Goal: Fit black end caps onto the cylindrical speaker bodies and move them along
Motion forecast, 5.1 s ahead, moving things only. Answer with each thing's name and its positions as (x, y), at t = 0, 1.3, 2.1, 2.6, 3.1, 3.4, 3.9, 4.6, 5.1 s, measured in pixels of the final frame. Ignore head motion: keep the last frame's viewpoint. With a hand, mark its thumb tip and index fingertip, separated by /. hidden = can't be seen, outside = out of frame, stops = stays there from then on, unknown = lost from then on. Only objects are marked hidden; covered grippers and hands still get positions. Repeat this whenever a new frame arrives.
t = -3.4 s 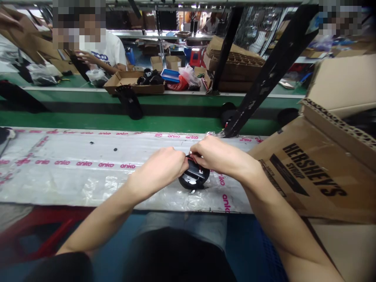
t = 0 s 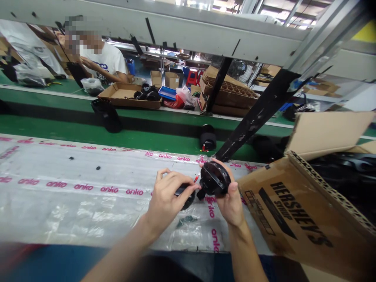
black cylindrical speaker body: (184, 196) (183, 198) (181, 196) (181, 196) (175, 199) (179, 200) stops
black end cap with strap: (214, 179) (207, 185) (200, 191) (201, 192) (173, 193) (177, 191) (178, 196) stops
left hand: (195, 185)/(193, 187) (196, 187)/(195, 189) (190, 189)/(194, 189) (192, 188)/(193, 192) (165, 182)/(177, 173) (174, 178)/(186, 175) (168, 190)/(172, 185) (172, 225)/(173, 180) (171, 184)/(171, 184)
right hand: (233, 180)/(212, 161) (226, 189)/(205, 168) (211, 207)/(201, 175) (209, 209)/(202, 174) (170, 215)/(191, 178) (193, 191)/(201, 172) (194, 193)/(196, 183) (193, 195)/(195, 184) (191, 197)/(193, 187)

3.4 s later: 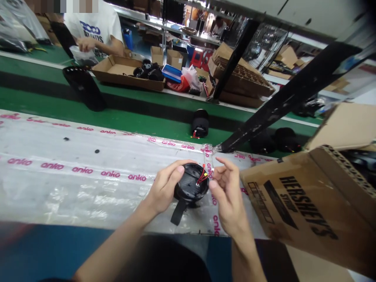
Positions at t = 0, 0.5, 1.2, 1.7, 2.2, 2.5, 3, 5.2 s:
black cylindrical speaker body: (190, 190) (200, 193) (202, 197) (209, 197) (221, 193) (235, 212) (240, 234) (139, 97)
black end cap with strap: (192, 182) (195, 187) (197, 189) (201, 189) (208, 185) (216, 196) (217, 206) (138, 86)
left hand: (184, 167)/(196, 164) (177, 179)/(180, 173) (180, 212)/(181, 168) (180, 172)/(180, 173) (181, 166)/(181, 169) (178, 174)/(180, 172) (176, 175)/(190, 166) (149, 106)/(134, 96)
right hand: (205, 181)/(211, 161) (204, 183)/(204, 172) (203, 184)/(204, 173) (201, 186)/(202, 176) (203, 182)/(206, 173) (204, 186)/(201, 178) (205, 185)/(203, 177) unknown

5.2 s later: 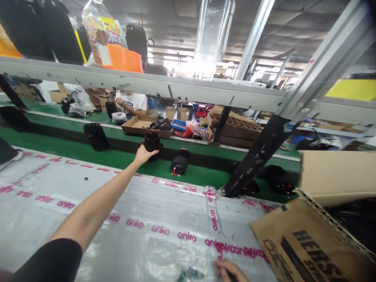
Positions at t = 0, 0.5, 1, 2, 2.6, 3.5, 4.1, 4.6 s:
black cylindrical speaker body: (180, 162) (180, 162) (176, 170) (204, 255) (203, 256) (203, 249) (205, 249) (203, 254)
left hand: (159, 150)/(149, 143) (172, 161)/(165, 157) (178, 170)/(172, 148) (199, 270)/(194, 225) (200, 267)/(196, 226) (194, 268)/(195, 277) (192, 270)/(196, 276) (212, 227)/(204, 237)

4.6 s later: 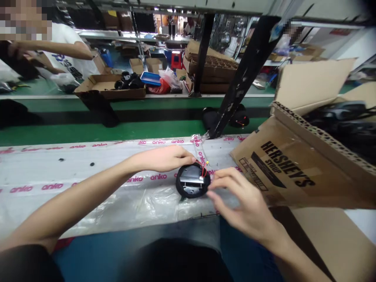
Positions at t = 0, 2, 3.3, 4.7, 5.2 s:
black cylindrical speaker body: (193, 180) (190, 189) (192, 183) (189, 178) (168, 176)
left hand: (198, 160)/(192, 170) (184, 173)/(178, 184) (179, 176)/(176, 186) (189, 186)/(184, 160) (179, 181)/(158, 155)
right hand: (212, 186)/(210, 187) (209, 162)/(201, 166) (192, 165)/(193, 171) outside (374, 138)/(372, 142)

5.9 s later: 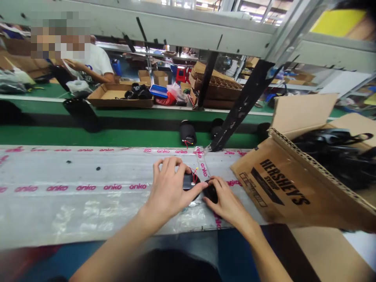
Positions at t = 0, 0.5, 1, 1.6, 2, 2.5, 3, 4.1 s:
black cylindrical speaker body: (190, 184) (193, 187) (192, 188) (191, 188) (192, 188) (185, 188) (184, 187) (186, 195)
black end cap with strap: (211, 193) (217, 175) (217, 172) (215, 175) (213, 179) (201, 179) (198, 181) (186, 188)
left hand: (203, 182)/(189, 173) (200, 174)/(201, 171) (202, 175)/(204, 176) (200, 174)/(202, 174) (199, 176)/(201, 178) (191, 182)/(194, 181) (189, 180)/(189, 177) (170, 185)/(175, 178)
right hand: (207, 198)/(206, 188) (228, 170)/(210, 160) (226, 177)/(214, 156) (225, 184)/(214, 161) (220, 189)/(216, 162) (201, 192)/(203, 160) (199, 195)/(198, 162) (199, 190)/(198, 183)

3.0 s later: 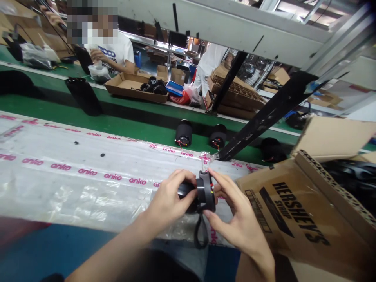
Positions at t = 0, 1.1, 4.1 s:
black cylindrical speaker body: (188, 194) (191, 201) (132, 108)
black end cap with strap: (206, 193) (193, 194) (129, 95)
black cylindrical speaker body: (183, 133) (183, 133) (174, 130)
left hand: (194, 187)/(195, 185) (173, 188)/(179, 183) (175, 132)/(166, 117)
right hand: (202, 206)/(208, 171) (203, 201)/(202, 192) (223, 208)/(216, 208)

